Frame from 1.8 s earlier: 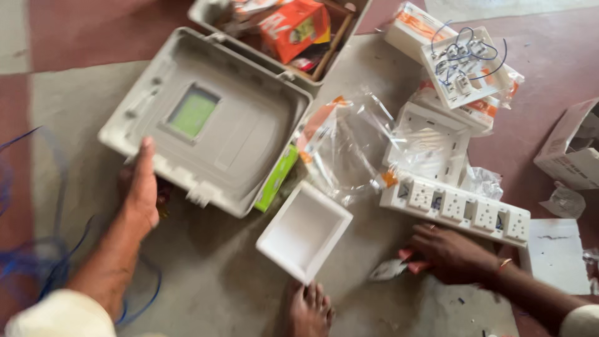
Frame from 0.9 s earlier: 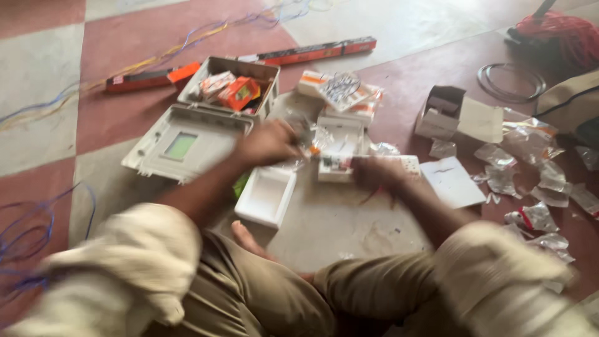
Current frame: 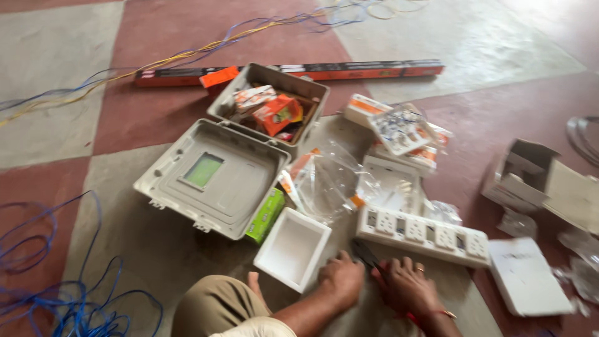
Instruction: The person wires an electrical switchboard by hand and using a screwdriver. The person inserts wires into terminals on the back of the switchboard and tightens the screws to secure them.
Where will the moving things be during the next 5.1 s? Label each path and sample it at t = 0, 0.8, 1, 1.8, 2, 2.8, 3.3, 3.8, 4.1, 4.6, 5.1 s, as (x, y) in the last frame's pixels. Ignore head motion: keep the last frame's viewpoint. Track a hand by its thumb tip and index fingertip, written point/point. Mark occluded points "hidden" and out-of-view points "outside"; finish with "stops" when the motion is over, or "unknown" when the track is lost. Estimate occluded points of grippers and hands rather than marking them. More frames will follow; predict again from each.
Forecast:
grey hinged plastic meter box: (236, 150) (225, 156) (222, 149) (227, 153) stops
red-handled pliers: (374, 264) (375, 265) (386, 274) stops
roll of electrical tape: (351, 276) (333, 294) stops
white foam tray: (292, 248) (292, 248) (292, 248) (299, 263) (301, 273) (170, 235) (73, 306) stops
large clear plastic bag with orange strip: (323, 183) (323, 183) (323, 183) (323, 183) (327, 197) (162, 163) (92, 235) (88, 238) stops
white switchboard panel with blue wires: (402, 128) (402, 128) (402, 128) (420, 155) (448, 210) (520, 237) (418, 241) (532, 235) (502, 240) (457, 243) (342, 213)
long white socket board: (423, 236) (423, 236) (423, 236) (423, 236) (423, 236) (423, 236) (422, 231) (422, 227) (415, 231) (363, 244) (365, 246)
white square switchboard back box: (390, 187) (390, 187) (390, 187) (390, 187) (390, 187) (390, 187) (390, 187) (390, 187) (377, 183) (331, 195) (331, 194)
left hand: (351, 293)/(351, 272) (278, 167)/(284, 160) (249, 178)/(269, 164) (308, 277)/(328, 236) (320, 236)/(331, 228) (148, 226)/(131, 232) (93, 262)/(75, 265) (389, 248)/(392, 210) (378, 244)/(391, 205) (330, 260)/(341, 212) (339, 220)/(343, 206)
right hand: (375, 276)/(387, 267) (371, 245)/(375, 238) (393, 183)/(390, 183) (422, 182)/(443, 175) (470, 230)/(480, 220) (571, 265)/(560, 257) (466, 240)/(463, 234) (582, 271)/(565, 248) (557, 254)/(526, 222) (518, 249)/(496, 228) (392, 246)/(378, 246)

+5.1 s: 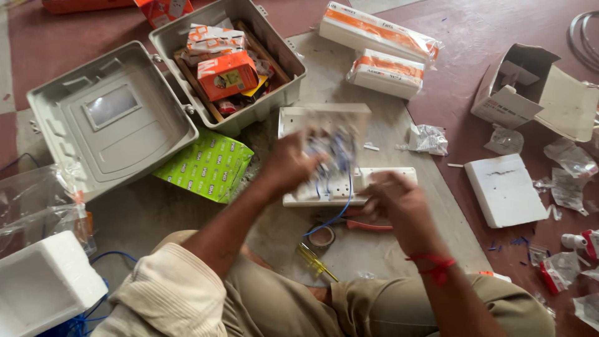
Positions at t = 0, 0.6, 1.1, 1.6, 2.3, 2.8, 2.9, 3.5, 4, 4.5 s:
yellow screwdriver: (316, 261) (344, 210) (380, 191) (384, 186) (387, 187) (390, 174) (392, 174) (391, 164) (381, 153) (397, 151)
white switchboard panel with blue wires: (328, 150) (311, 140) (336, 152) (342, 178) (343, 193) (346, 193) (346, 193) (343, 192) (341, 187) (341, 187)
small clear printed plastic packet: hidden hidden hidden hidden hidden (246, 124) (247, 118) (342, 128) (349, 152) (369, 157)
left hand: (325, 159)/(328, 142) (310, 143)/(306, 128) (383, 163)/(318, 143) (336, 147)/(329, 146) (237, 113)/(236, 108) (237, 131)/(245, 120) (238, 126)/(244, 116) (326, 127)/(337, 122) (357, 129)/(355, 144) (373, 146)/(359, 149)
right hand: (385, 183)/(369, 183) (349, 233)/(352, 226) (359, 200)/(356, 187) (377, 189)/(373, 189) (383, 193)/(384, 174) (385, 181)/(386, 167) (387, 179)/(386, 170) (383, 165)/(385, 167) (384, 155)/(372, 153) (381, 158)/(378, 164)

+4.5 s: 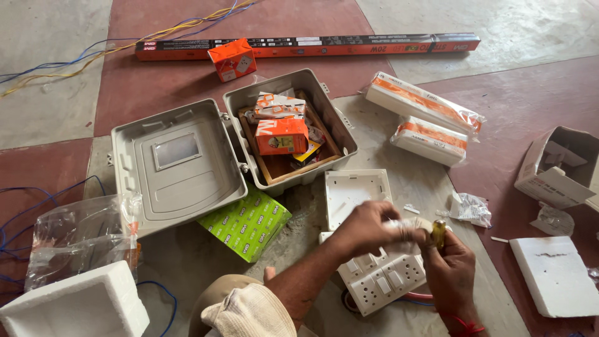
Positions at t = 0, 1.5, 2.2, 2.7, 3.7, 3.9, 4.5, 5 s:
yellow screwdriver: (438, 234) (425, 243) (425, 242) (458, 230) (419, 246) (420, 243) (449, 251) (476, 249)
small clear printed plastic packet: (404, 230) (391, 228) (376, 233) (382, 232) (392, 231) (392, 226) (404, 237) (416, 230)
left hand: (412, 222)/(394, 219) (388, 225)/(384, 226) (378, 207)/(374, 210) (384, 210)/(381, 215) (390, 206)/(384, 217) (392, 205)/(385, 211) (387, 207)/(400, 222) (382, 201)/(401, 224)
right hand: (417, 233)/(413, 238) (406, 240)/(432, 234) (414, 238)/(441, 244) (449, 224)/(468, 226) (401, 239)/(387, 229) (397, 241)/(387, 226) (421, 238)/(432, 219) (445, 231)/(448, 222)

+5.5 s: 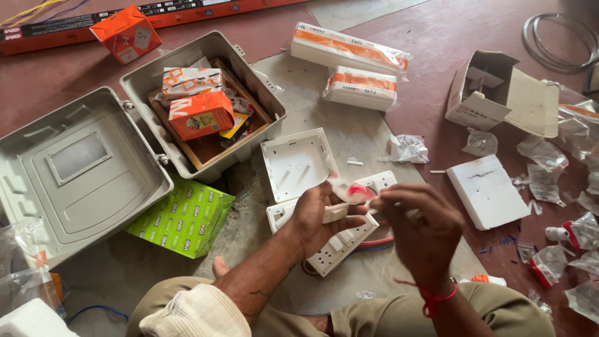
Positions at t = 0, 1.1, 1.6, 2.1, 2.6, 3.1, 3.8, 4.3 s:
yellow screwdriver: (414, 215) (400, 199) (407, 194) (372, 223) (377, 201) (369, 209) (377, 208) (355, 221)
small clear printed plastic packet: (354, 193) (359, 195) (358, 190) (349, 181) (341, 178) (336, 181) (337, 195) (335, 182)
small white switch module: (335, 213) (337, 187) (330, 193) (325, 187) hidden hidden hidden hidden
left hand: (332, 170)/(355, 187) (356, 188)/(358, 177) (356, 201)/(363, 191) (346, 197)/(349, 186) (346, 192)/(343, 176) (342, 193)/(340, 179) (341, 192)/(342, 181) (335, 187)/(340, 169)
right hand: (387, 195)/(395, 190) (379, 190)/(372, 188) (380, 188)/(378, 182) (347, 211)/(347, 198) (354, 197)/(355, 183) (349, 204)/(349, 189) (357, 203)/(354, 196) (342, 205)/(345, 196)

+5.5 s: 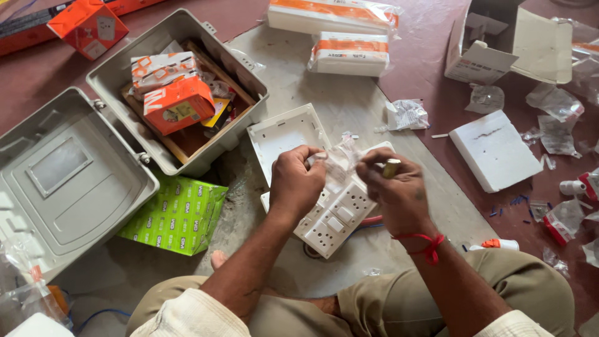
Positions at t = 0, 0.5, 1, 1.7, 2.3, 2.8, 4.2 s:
yellow screwdriver: (388, 168) (419, 153) (407, 164) (382, 191) (380, 181) hidden (391, 158)
small clear printed plastic packet: (343, 159) (369, 154) (457, 120) stops
small white switch module: (316, 159) (324, 172) (318, 175) (354, 171) (350, 169) (341, 175) (337, 166)
left hand: (323, 158)/(326, 152) (338, 154)/(341, 155) (326, 154)/(338, 156) (347, 169)/(350, 171) (343, 166)/(343, 173) (338, 173)/(332, 178) (339, 159)/(338, 160)
right hand: (357, 168)/(359, 164) (394, 158)/(393, 157) (385, 161)/(381, 156) (370, 167)/(361, 160) (350, 176)/(354, 169) (354, 176)/(349, 178) (372, 159)/(403, 137)

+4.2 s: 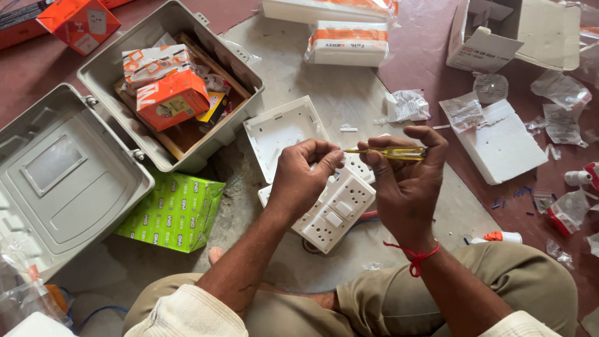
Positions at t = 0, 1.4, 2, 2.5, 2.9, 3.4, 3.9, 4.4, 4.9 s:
yellow screwdriver: (393, 153) (408, 152) (390, 157) (413, 193) (377, 168) hidden hidden hidden hidden
small white switch module: (338, 161) (334, 157) (336, 160) (341, 158) (349, 159) (345, 165) (329, 182) (338, 190) (339, 191)
left hand: (340, 153)/(339, 154) (339, 163)/(340, 149) (339, 159)/(340, 156) (346, 161)/(351, 160) (347, 157)/(349, 163) (341, 151)/(349, 161) (327, 144)/(350, 158) (338, 155)/(358, 167) (337, 155)/(360, 171)
right hand: (373, 154)/(405, 130) (386, 151)/(418, 136) (373, 153)/(402, 148) (398, 143)/(398, 136) (355, 163)/(350, 157) (358, 163)/(354, 157) (357, 171)/(357, 165) (359, 176)/(358, 165) (366, 178)/(367, 164)

